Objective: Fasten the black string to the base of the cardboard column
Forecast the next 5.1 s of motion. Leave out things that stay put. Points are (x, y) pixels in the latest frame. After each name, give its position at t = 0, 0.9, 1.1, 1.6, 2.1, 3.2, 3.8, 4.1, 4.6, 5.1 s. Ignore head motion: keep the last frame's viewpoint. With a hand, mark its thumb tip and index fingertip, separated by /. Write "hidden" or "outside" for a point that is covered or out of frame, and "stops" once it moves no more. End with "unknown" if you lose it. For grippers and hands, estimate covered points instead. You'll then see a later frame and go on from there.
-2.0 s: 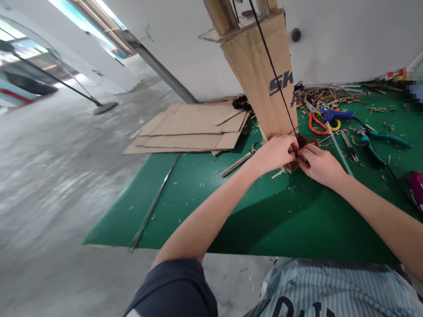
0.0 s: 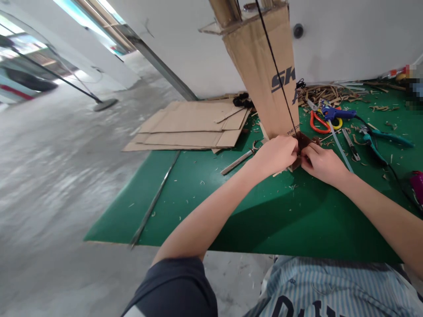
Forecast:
tall cardboard column: (268, 80) (266, 80) (265, 81) (265, 81) (268, 81) (263, 79) (274, 80) (283, 78) (279, 80) (275, 80)
black string: (278, 72) (276, 73) (278, 74) (280, 75) (280, 74) (269, 74) (280, 81) (290, 79) (289, 83) (286, 84)
small wooden stick: (281, 171) (281, 172) (283, 171) (283, 172) (282, 172) hidden (292, 159) (297, 157) stops
left hand: (290, 154)/(294, 159) (292, 154)/(295, 159) (293, 153)/(298, 153) (294, 152)/(299, 153) (293, 153)/(299, 159) (291, 156)/(295, 158) (293, 160)/(296, 158) (303, 160)/(301, 158) (302, 159)/(303, 156) (300, 157)/(302, 160)

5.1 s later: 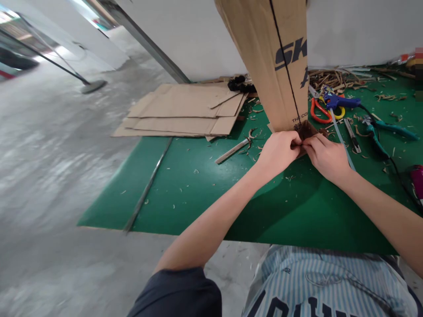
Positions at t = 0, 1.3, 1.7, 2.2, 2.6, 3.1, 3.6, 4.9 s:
tall cardboard column: (273, 58) (275, 59) (275, 60) (278, 60) (277, 60) (285, 59) (285, 59) (281, 58)
black string: (286, 63) (288, 65) (287, 66) (289, 68) (289, 68) (296, 66) (296, 66) (293, 64)

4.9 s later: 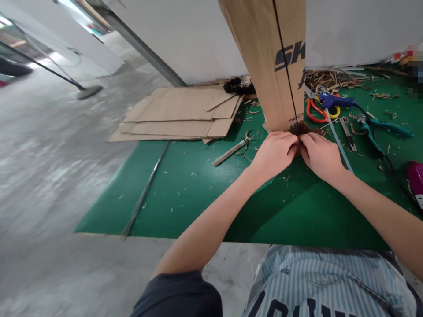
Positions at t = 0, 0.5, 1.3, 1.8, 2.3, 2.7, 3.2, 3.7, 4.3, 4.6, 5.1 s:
tall cardboard column: (274, 60) (266, 61) (266, 61) (264, 60) (265, 60) (262, 60) (264, 60) (267, 61) (261, 60) (266, 59) (260, 60)
black string: (286, 65) (281, 66) (279, 68) (277, 67) (280, 67) (277, 66) (277, 66) (281, 67) (275, 65) (279, 63) (274, 63)

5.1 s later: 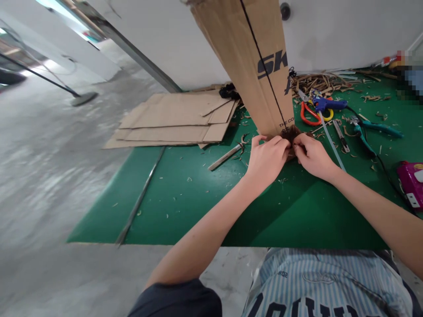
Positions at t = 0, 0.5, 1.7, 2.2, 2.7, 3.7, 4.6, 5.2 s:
right hand: (296, 147)/(296, 149) (295, 148)/(295, 151) (295, 149)/(288, 149) (294, 150)/(289, 150) (287, 152)/(289, 151) (290, 149)/(289, 152) stops

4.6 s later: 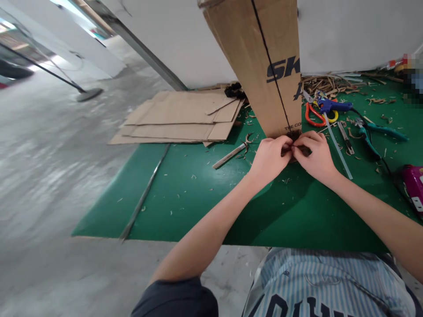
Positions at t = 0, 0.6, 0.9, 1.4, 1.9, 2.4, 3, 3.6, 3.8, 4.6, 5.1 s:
tall cardboard column: (262, 70) (258, 68) (263, 69) (266, 69) (265, 69) (268, 71) (270, 69) (270, 70) (274, 70) (268, 71) (260, 71)
black string: (274, 72) (269, 70) (273, 71) (277, 71) (276, 71) (279, 73) (279, 72) (280, 74) (284, 74) (279, 75) (271, 74)

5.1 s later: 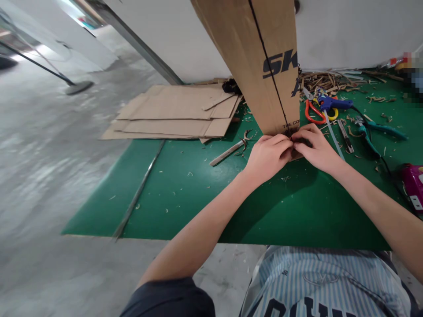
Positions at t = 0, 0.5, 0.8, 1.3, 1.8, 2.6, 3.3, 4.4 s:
right hand: (297, 144)/(291, 143) (293, 141)/(292, 144) (299, 139)/(295, 141) (295, 132)/(293, 136) (300, 139)/(294, 135) (296, 146)/(293, 149) (296, 149)/(287, 154) (300, 147)/(290, 153)

